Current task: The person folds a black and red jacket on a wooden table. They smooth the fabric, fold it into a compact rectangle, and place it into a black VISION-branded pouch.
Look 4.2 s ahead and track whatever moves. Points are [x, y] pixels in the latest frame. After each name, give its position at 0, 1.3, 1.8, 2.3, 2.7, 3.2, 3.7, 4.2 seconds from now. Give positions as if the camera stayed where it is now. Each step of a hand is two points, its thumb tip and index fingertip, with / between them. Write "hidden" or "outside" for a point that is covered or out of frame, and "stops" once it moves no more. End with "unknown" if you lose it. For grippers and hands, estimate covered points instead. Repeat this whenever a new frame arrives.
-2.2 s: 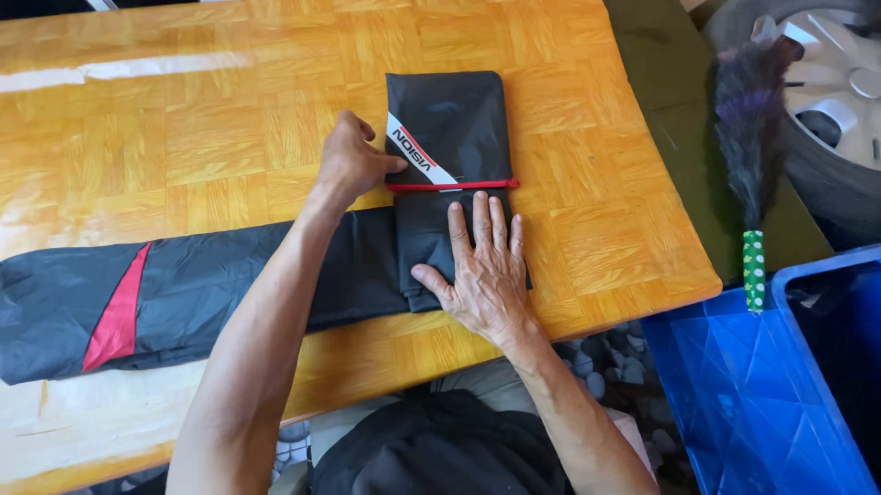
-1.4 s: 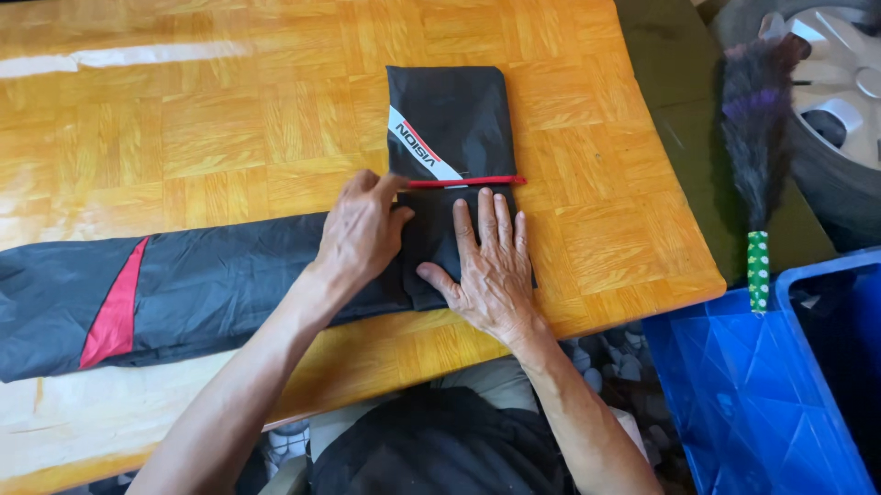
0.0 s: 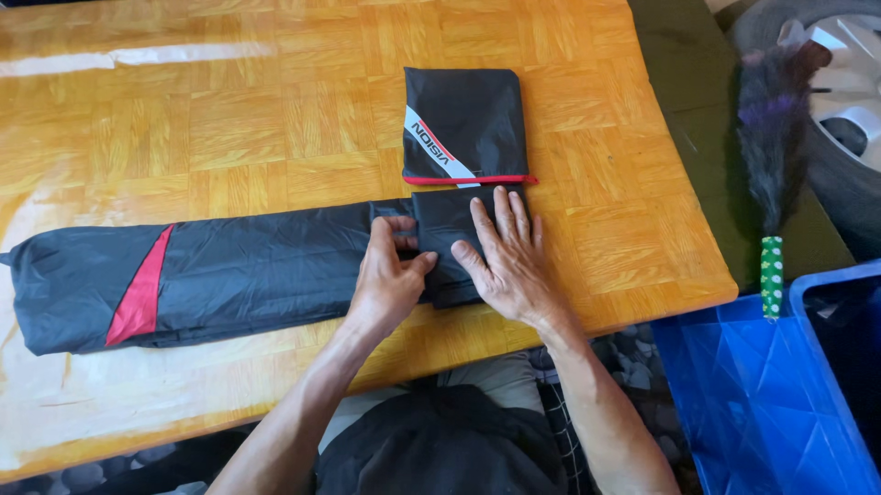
left hand: [434, 257]/[413, 227] [428, 268]/[424, 216] [434, 276]/[431, 222] [434, 278]/[426, 220] stops
right hand: [454, 250]/[474, 206] [433, 252]/[442, 201] [439, 244]/[461, 194] [428, 256]/[452, 196] [423, 253]/[464, 184] [403, 222]/[410, 183] [426, 249]/[438, 197] [440, 249]/[465, 189]

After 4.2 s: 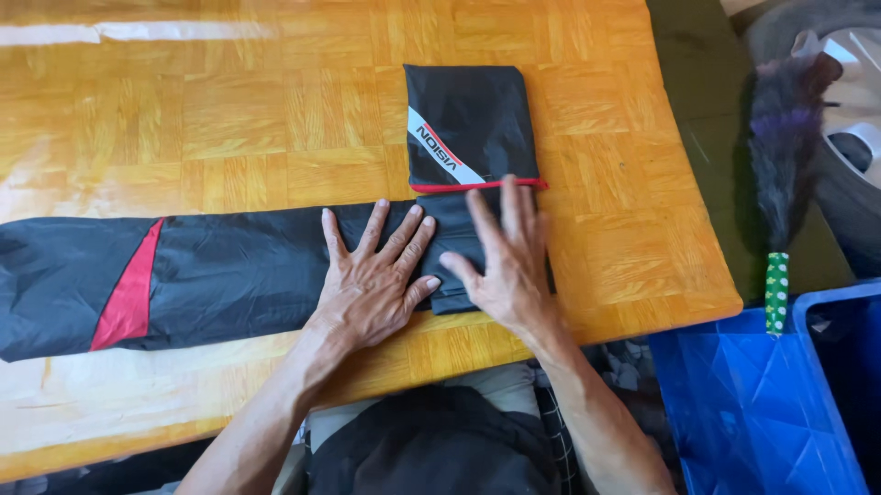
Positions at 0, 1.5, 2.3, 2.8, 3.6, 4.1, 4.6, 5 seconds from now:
black and red jacket: [275, 272] [196, 278] [196, 278] [204, 285] [357, 248] stops
left hand: [436, 281]/[432, 221] [308, 236]/[294, 209] [302, 255]/[288, 203] [305, 258]/[294, 208] [455, 236]/[439, 206] [446, 245]/[435, 210] [445, 254]/[443, 203] [432, 261]/[432, 208]
right hand: [448, 252]/[476, 191] [383, 325]/[362, 250] [314, 258]/[315, 202] [328, 255]/[358, 189] [501, 238]/[512, 204] [453, 262]/[455, 204] stops

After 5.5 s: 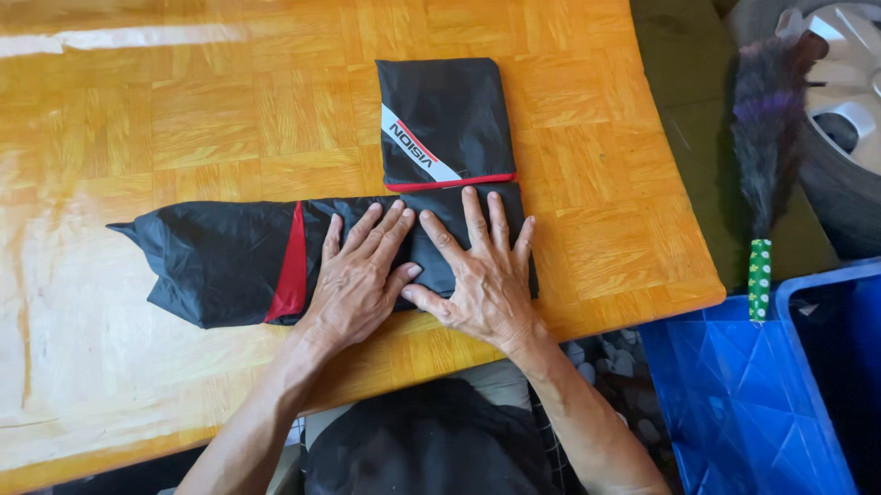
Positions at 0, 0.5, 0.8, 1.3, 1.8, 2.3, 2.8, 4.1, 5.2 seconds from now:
black and red jacket: [325, 258] [323, 259] [305, 261] [310, 261] [308, 260] [304, 259] [301, 262] [312, 259] [310, 260]
left hand: [418, 272]/[412, 212] [414, 271]/[408, 213] [392, 271]/[387, 214] [398, 267]/[398, 217] [402, 269]/[397, 220] [402, 265]/[399, 220] [400, 262]/[399, 211] [409, 260]/[422, 208] [409, 258]/[413, 206]
right hand: [409, 296]/[425, 217] [399, 299]/[429, 208] [385, 281]/[408, 205] [393, 281]/[414, 205] [391, 283]/[428, 199] [394, 282]/[414, 207] [398, 267]/[438, 193] [407, 274]/[463, 188] [396, 293]/[424, 205]

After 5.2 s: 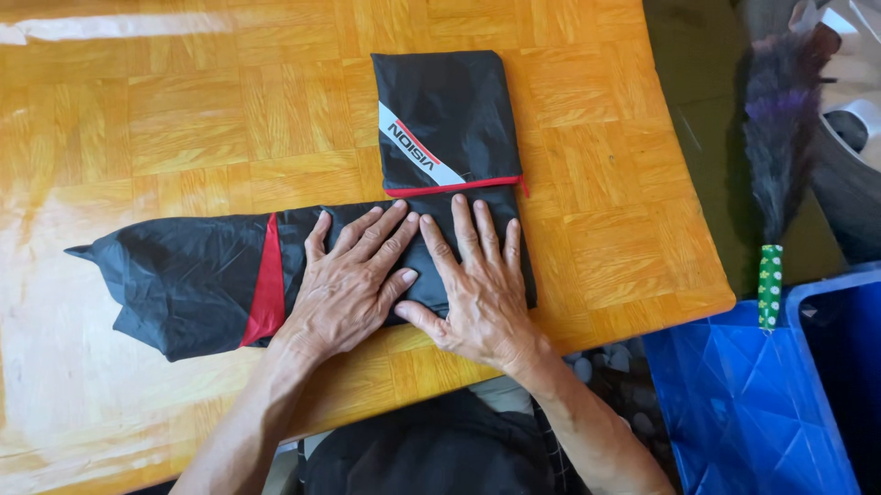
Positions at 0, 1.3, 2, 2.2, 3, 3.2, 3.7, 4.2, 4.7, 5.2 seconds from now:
black and red jacket: [306, 275] [302, 274] [314, 271] [318, 270] [318, 278] [318, 276] [371, 266] [388, 266] stops
left hand: [412, 272]/[416, 216] [423, 280]/[416, 217] [395, 298]/[380, 247] [344, 340]/[308, 316] [251, 294]/[224, 296] [241, 263]/[215, 274] [279, 296]/[283, 269] [305, 296]/[335, 240] [314, 307]/[320, 232] [365, 278]/[352, 213]
right hand: [398, 308]/[428, 215] [422, 286]/[486, 192] [393, 287]/[398, 212] stops

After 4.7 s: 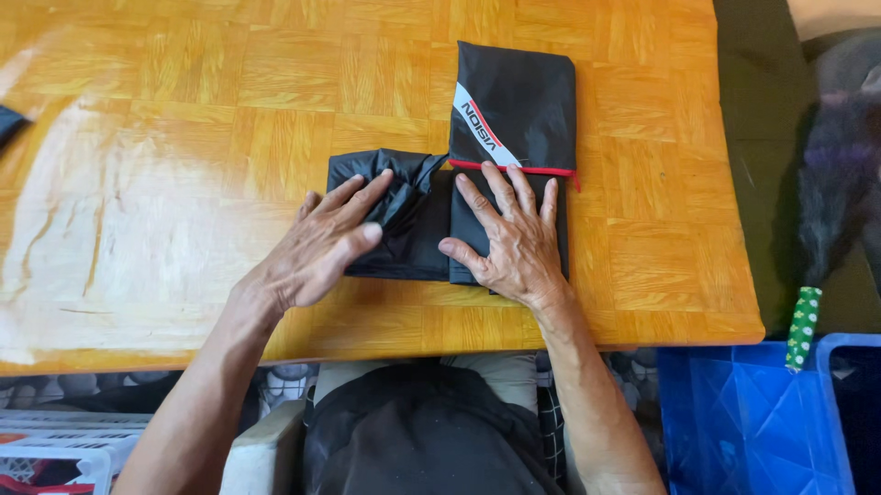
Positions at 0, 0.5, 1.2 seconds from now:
left hand: [374, 237]/[389, 178] [417, 230]/[418, 170] [437, 239]/[463, 185]
right hand: [440, 246]/[457, 179] [439, 246]/[456, 179] [438, 249]/[477, 170]

